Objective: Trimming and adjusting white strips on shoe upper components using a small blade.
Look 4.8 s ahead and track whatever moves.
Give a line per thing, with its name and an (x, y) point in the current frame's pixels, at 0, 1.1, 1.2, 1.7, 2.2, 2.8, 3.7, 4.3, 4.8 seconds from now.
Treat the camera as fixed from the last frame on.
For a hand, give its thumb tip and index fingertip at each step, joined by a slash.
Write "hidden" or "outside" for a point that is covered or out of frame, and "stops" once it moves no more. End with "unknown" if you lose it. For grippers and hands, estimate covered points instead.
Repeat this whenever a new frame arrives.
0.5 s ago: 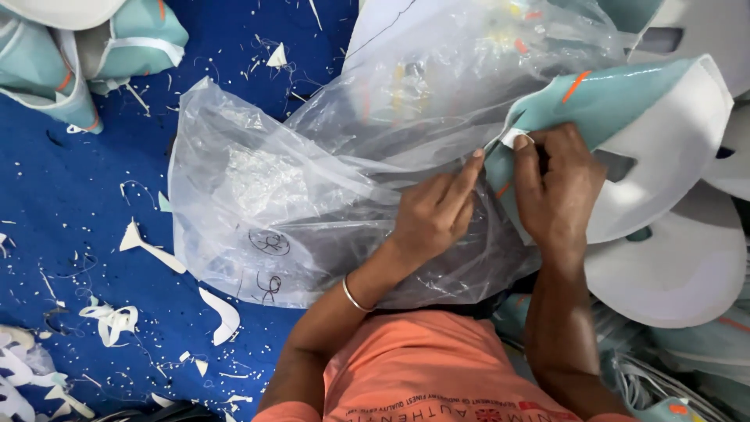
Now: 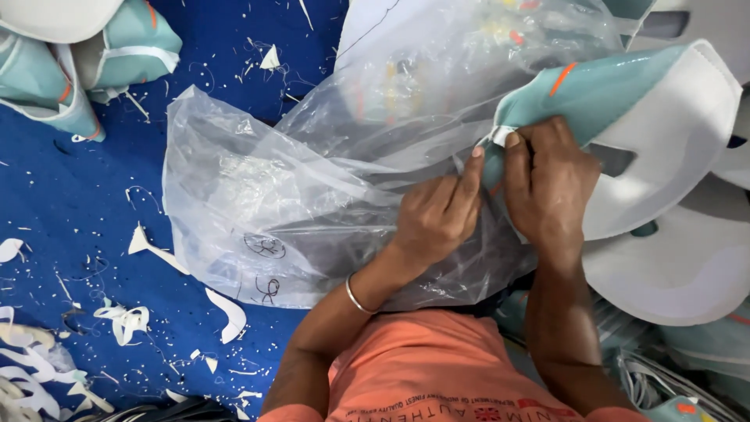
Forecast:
teal and white shoe upper: (618, 134) (595, 137) (597, 135) (600, 135) (602, 132) (608, 132) (597, 136) (590, 136) (605, 127)
small metal blade: (484, 141) (481, 140) (481, 140) (484, 139) (486, 147) (481, 155) (487, 159) (488, 159) (434, 135)
left hand: (474, 185)/(480, 150) (469, 192)/(467, 155) (468, 190)/(470, 153) (477, 189)/(478, 151) (473, 203)/(477, 162) (464, 195)/(470, 161) (472, 206)/(478, 167) (479, 207)/(483, 167) (431, 177)/(421, 144)
right hand: (512, 135)/(514, 139) (523, 141)/(523, 150) (517, 140)/(521, 146) (519, 138)/(522, 145) (527, 138)/(527, 146) (506, 152)/(522, 153) (523, 136)/(524, 140) (528, 139)/(525, 146) (548, 134)/(551, 136)

